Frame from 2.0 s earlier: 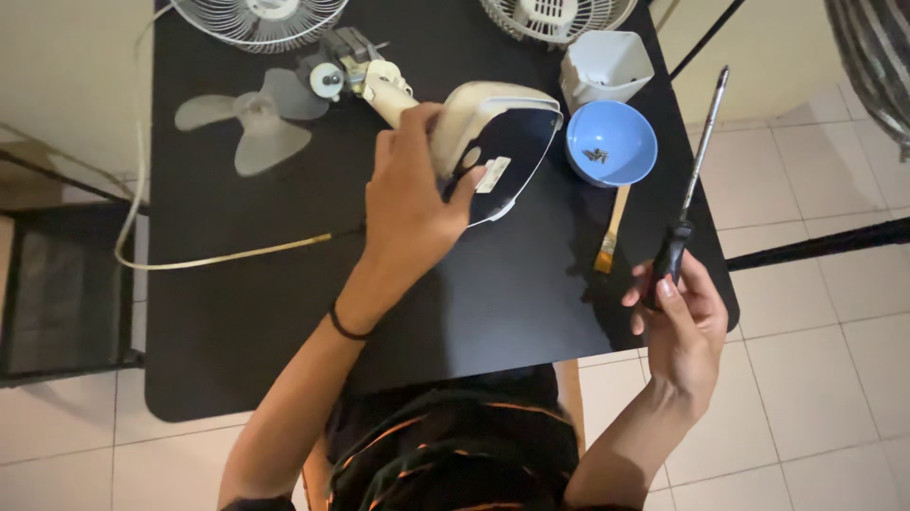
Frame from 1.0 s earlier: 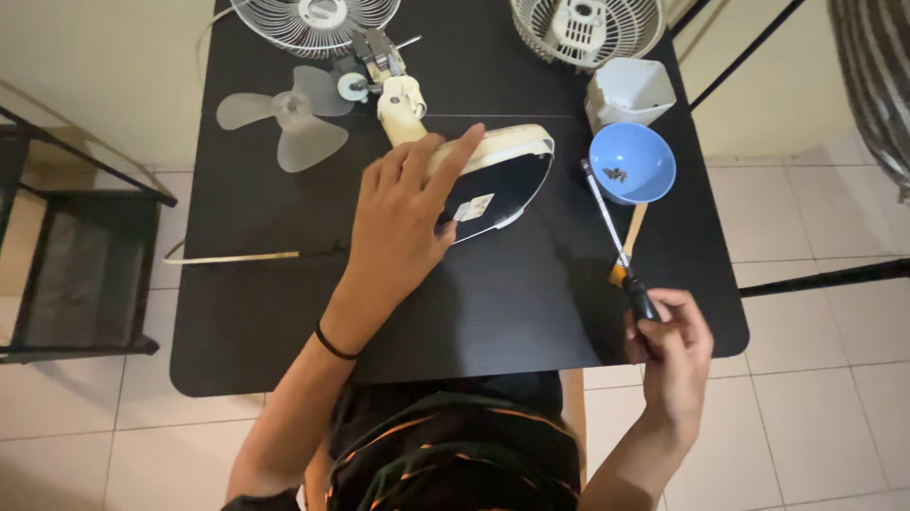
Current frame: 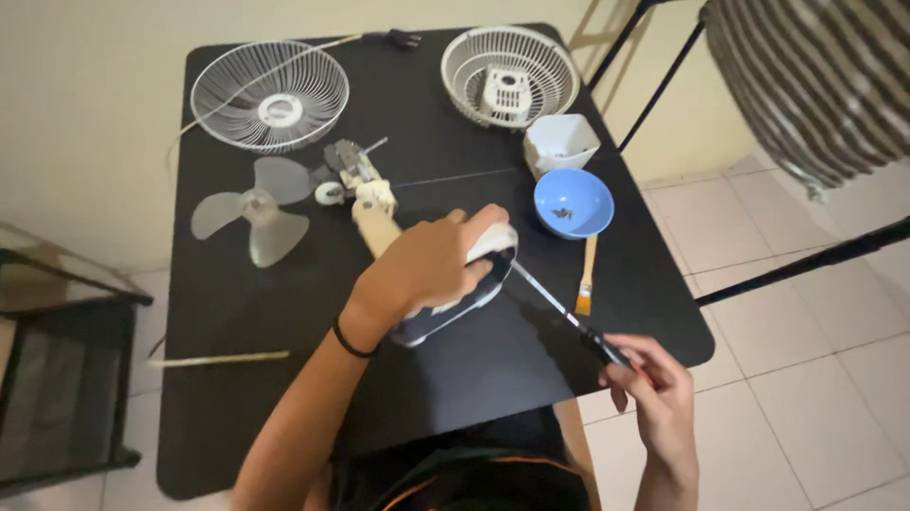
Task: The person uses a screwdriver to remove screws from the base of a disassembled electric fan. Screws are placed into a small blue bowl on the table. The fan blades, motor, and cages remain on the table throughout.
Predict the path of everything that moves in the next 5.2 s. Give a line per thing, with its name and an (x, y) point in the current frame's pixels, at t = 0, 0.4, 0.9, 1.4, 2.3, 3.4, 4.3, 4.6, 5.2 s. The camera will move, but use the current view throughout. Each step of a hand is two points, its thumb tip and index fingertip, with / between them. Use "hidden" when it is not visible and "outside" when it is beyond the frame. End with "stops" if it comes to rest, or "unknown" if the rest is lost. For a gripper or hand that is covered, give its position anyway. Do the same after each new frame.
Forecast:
black and red screwdriver: (580, 325) (592, 329) (589, 324) (586, 326) (592, 314) (591, 247) (595, 243) (591, 251) (596, 244)
left hand: (488, 267)/(501, 216) (503, 258)/(522, 219) (502, 258)/(515, 220) (503, 254)/(512, 215) (489, 263)/(511, 215) (486, 233)/(486, 185) (479, 244)/(491, 187) stops
right hand: (613, 371)/(607, 343) (620, 373)/(619, 343) (620, 365)/(617, 338) (613, 365)/(610, 338) (632, 339)/(616, 327) (607, 268)/(611, 240) (621, 268)/(646, 243) (667, 243)/(645, 240) (629, 276)/(657, 248)

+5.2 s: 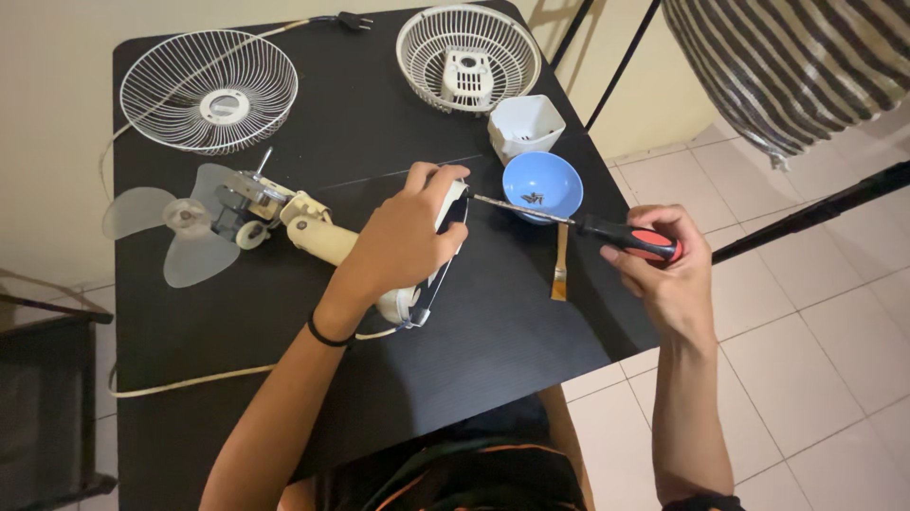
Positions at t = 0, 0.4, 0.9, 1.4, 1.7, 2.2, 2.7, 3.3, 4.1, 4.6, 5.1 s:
black and red screwdriver: (574, 221) (569, 225) (578, 215) (579, 224) (576, 231) (580, 227) (576, 233) (574, 250) (576, 238) stops
left hand: (459, 231)/(462, 172) (457, 232)/(460, 174) (457, 231)/(459, 175) (460, 231)/(462, 175) (462, 230)/(462, 174) (462, 232)/(462, 174) (459, 239)/(459, 176) (442, 249)/(458, 183) stops
right hand: (608, 253)/(635, 223) (645, 221)/(630, 215) (626, 242)/(641, 212) (640, 250)/(648, 218) (625, 251)/(624, 235) (629, 249)/(639, 219) (653, 233)/(622, 235) (607, 291)/(615, 255) (619, 270)/(637, 238) (646, 259)/(652, 234) (658, 256)/(638, 245)

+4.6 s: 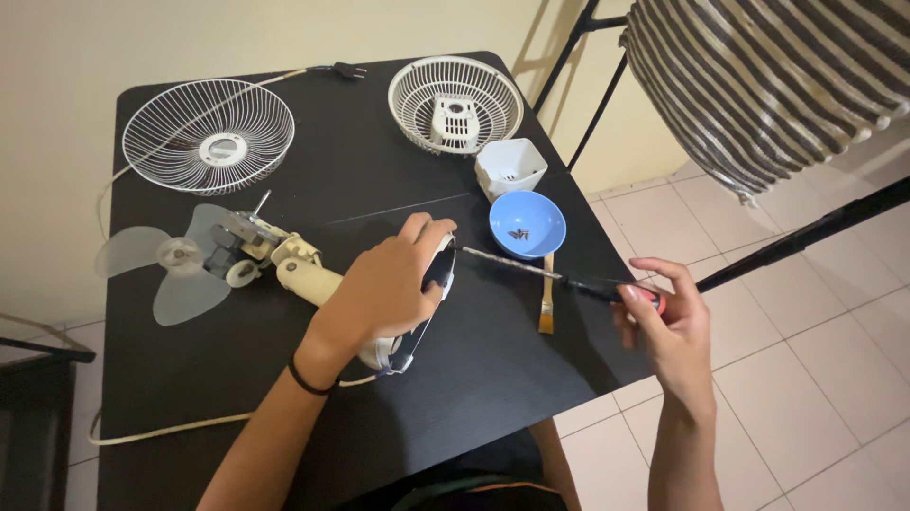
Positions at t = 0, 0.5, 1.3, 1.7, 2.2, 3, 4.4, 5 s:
left hand: (435, 285)/(448, 224) (435, 288)/(447, 225) (434, 287)/(447, 224) (432, 285)/(445, 222) (431, 286)/(445, 222) (445, 281)/(449, 226) (463, 278)/(458, 269) (465, 307)/(457, 298)
right hand: (626, 289)/(631, 266) (637, 286)/(619, 276) (653, 279)/(620, 273) (626, 298)/(619, 273) (618, 298)/(625, 268) (626, 290)/(623, 267) (616, 285)/(619, 257) (625, 282)/(610, 265)

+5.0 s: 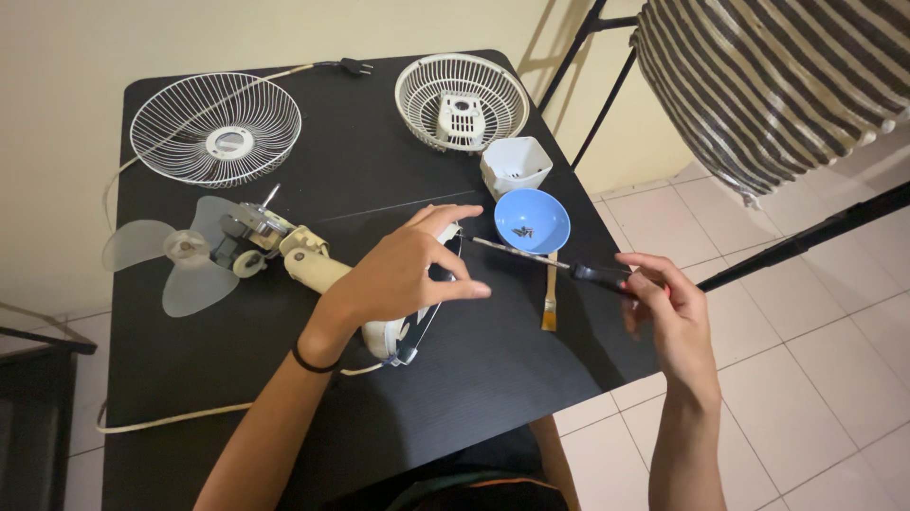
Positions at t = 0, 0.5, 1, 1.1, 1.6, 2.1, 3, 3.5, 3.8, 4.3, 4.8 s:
black and red screwdriver: (572, 268) (570, 270) (570, 268) (570, 270) (550, 278) (534, 281) (597, 193) (596, 202) (624, 193) (613, 220) (607, 224)
cream fan base with motor: (374, 285) (373, 287) (373, 287) (375, 286) (389, 259) (391, 252) (404, 246) stops
small blue bowl: (532, 223) (532, 223) (532, 223) (532, 223) (532, 223) (532, 223) (544, 220) (537, 231) (534, 254) stops
left hand: (478, 299)/(470, 289) (477, 275)/(476, 207) (480, 271)/(470, 207) (479, 256)/(467, 205) (473, 228)/(459, 201) (466, 231)/(460, 195) (554, 246)/(504, 184) (557, 265)/(505, 190) (550, 297)/(504, 219) (550, 305)/(517, 229) (548, 307)/(519, 234)
right hand: (635, 278)/(620, 261) (633, 270)/(626, 256) (645, 267)/(627, 257) (641, 267)/(626, 259) (601, 301)/(601, 267) (565, 312)/(571, 294) (611, 214)/(589, 216) (601, 225)/(591, 226) (640, 222)/(636, 210) (637, 228)/(642, 220) (629, 229)/(637, 224)

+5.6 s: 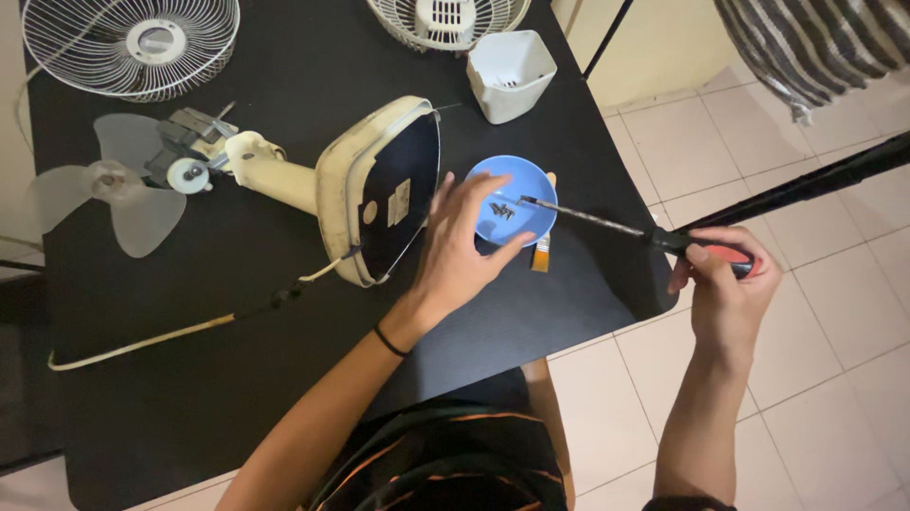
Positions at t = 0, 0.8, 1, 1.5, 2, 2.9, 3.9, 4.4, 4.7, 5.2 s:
black and red screwdriver: (646, 236) (643, 244) (651, 243) (653, 226) (650, 231) (575, 252) (582, 264) (582, 280) (585, 286) (580, 271)
cream fan base with motor: (340, 190) (340, 190) (340, 190) (340, 190) (340, 190) (319, 197) (377, 220) (383, 216) (384, 212) (386, 203)
small blue bowl: (510, 200) (507, 203) (512, 208) (525, 177) (516, 174) stops
small dark screw: (528, 199) (508, 225) (504, 232) hidden hidden hidden hidden hidden hidden hidden
left hand: (525, 239)/(500, 177) (512, 225)/(506, 180) (522, 254)/(504, 181) (539, 224)/(516, 149) (489, 142)/(489, 76) (353, 225)/(293, 189) (392, 292)/(348, 220) (432, 244)/(411, 138) (443, 219)/(443, 130) (447, 213)/(441, 124)
right hand: (694, 247)/(696, 237) (688, 258)/(691, 249) (696, 260)/(698, 251) (694, 255)/(693, 244) (677, 276)/(676, 264) (615, 286)/(602, 261) (621, 302)/(608, 272) (623, 321)/(617, 287) (619, 322)/(623, 291) (612, 305)/(616, 280)

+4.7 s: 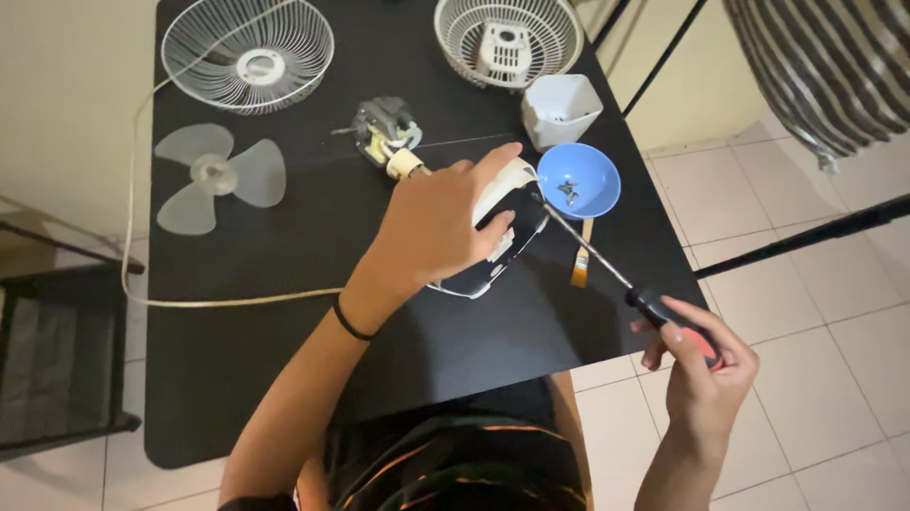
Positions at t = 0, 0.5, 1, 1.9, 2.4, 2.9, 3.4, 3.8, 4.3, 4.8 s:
black and red screwdriver: (631, 290) (627, 274) (631, 273) (652, 251) (655, 249) (640, 260) (644, 265) (640, 272) (637, 269) (647, 262)
right hand: (664, 322)/(667, 295) (658, 306)/(661, 284) (674, 308)/(671, 289) (713, 257)/(693, 255) (690, 286)/(717, 244) (712, 261)/(689, 253) (679, 296)/(721, 272) (667, 312)/(698, 280) (696, 296)/(713, 275) (683, 306)/(732, 280)

